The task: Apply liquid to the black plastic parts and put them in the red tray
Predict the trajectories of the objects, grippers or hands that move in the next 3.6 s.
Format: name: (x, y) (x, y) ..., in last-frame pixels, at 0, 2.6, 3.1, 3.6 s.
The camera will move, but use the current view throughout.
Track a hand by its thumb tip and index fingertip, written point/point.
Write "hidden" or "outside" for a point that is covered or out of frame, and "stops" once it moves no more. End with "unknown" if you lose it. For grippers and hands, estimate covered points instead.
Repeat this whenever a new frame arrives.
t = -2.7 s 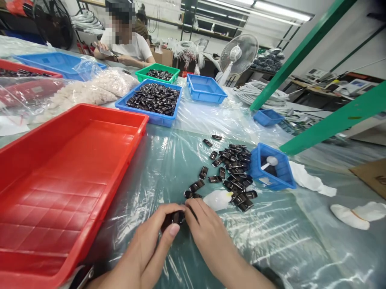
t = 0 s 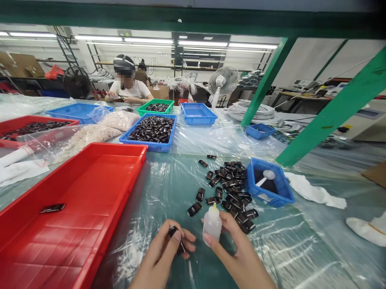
translucent squeeze bottle with yellow nozzle: (212, 226) hidden hidden (221, 258)
glossy black plastic part: (177, 239) (172, 256) (170, 253) (175, 268)
left hand: (180, 225)/(188, 239) (181, 266)/(184, 247) (177, 260)/(181, 240) (183, 279)/(187, 261)

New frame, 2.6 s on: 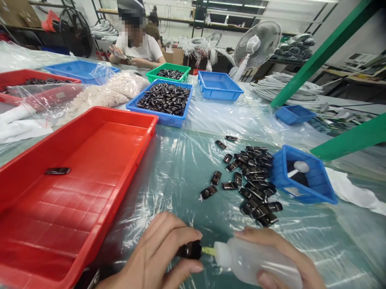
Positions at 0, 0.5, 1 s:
glossy black plastic part: (190, 250) (187, 244) (193, 263)
left hand: (201, 264)/(203, 238) (195, 252)/(199, 229) (203, 279)/(206, 254)

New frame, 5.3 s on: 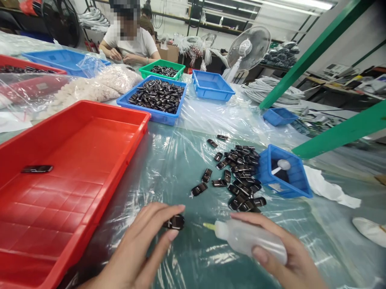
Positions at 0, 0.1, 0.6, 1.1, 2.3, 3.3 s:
translucent squeeze bottle with yellow nozzle: hidden (244, 214) (230, 195) (230, 195) (230, 195) (214, 219)
glossy black plastic part: (174, 222) (167, 211) (167, 211) (170, 215) (63, 185) (37, 163)
glossy black plastic part: (199, 189) (199, 189) (199, 189) (199, 189) (199, 189) (201, 207)
left hand: (171, 231)/(184, 211) (168, 221)/(175, 204) (167, 215)/(175, 203) (169, 223)/(180, 208) (119, 202)/(57, 162) (199, 201)/(205, 203)

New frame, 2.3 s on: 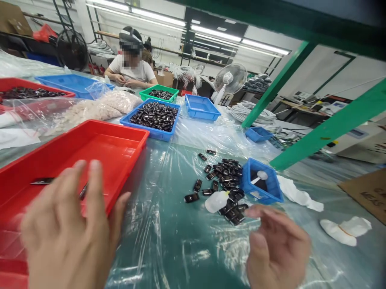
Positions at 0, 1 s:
translucent squeeze bottle with yellow nozzle: (217, 201) (204, 222)
glossy black plastic part: (84, 191) (68, 172)
glossy black plastic part: (192, 197) (193, 212)
left hand: (129, 203)/(99, 170) (191, 207)/(196, 209)
right hand: (253, 228)/(262, 216) (199, 230)/(197, 212)

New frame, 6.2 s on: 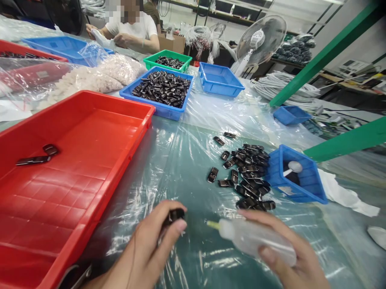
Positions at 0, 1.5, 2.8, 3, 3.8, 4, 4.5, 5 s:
translucent squeeze bottle with yellow nozzle: hidden (225, 205) (225, 205) (225, 205) (256, 211) (262, 209) (245, 208) (241, 234)
glossy black plastic part: (174, 216) (184, 220) (87, 169) (70, 160) (59, 143) stops
glossy black plastic part: (212, 174) (212, 174) (212, 174) (212, 174) (227, 187) (220, 213) (178, 239) (181, 222)
left hand: (184, 223)/(187, 214) (186, 240)/(197, 240) unknown

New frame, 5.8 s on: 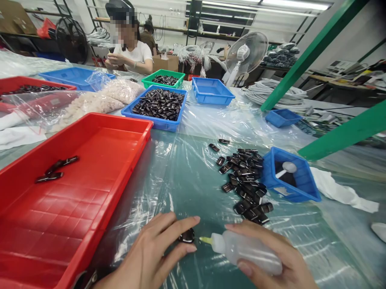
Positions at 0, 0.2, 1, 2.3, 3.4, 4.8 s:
translucent squeeze bottle with yellow nozzle: (246, 251) (249, 252) (242, 253) (242, 251) (247, 246) (221, 196)
glossy black plastic part: (186, 235) (185, 234) (189, 241) (190, 237) (194, 232) (187, 235)
left hand: (191, 243)/(200, 219) (192, 241)/(201, 219) (195, 250)/(203, 226) (188, 248)/(201, 220) (183, 239)/(197, 223) (174, 232)/(187, 228)
right hand: (235, 255)/(228, 229) (234, 252)/(228, 228) (228, 262)/(225, 232) (229, 263)/(226, 233) (233, 256)/(236, 233) (221, 203)/(227, 188)

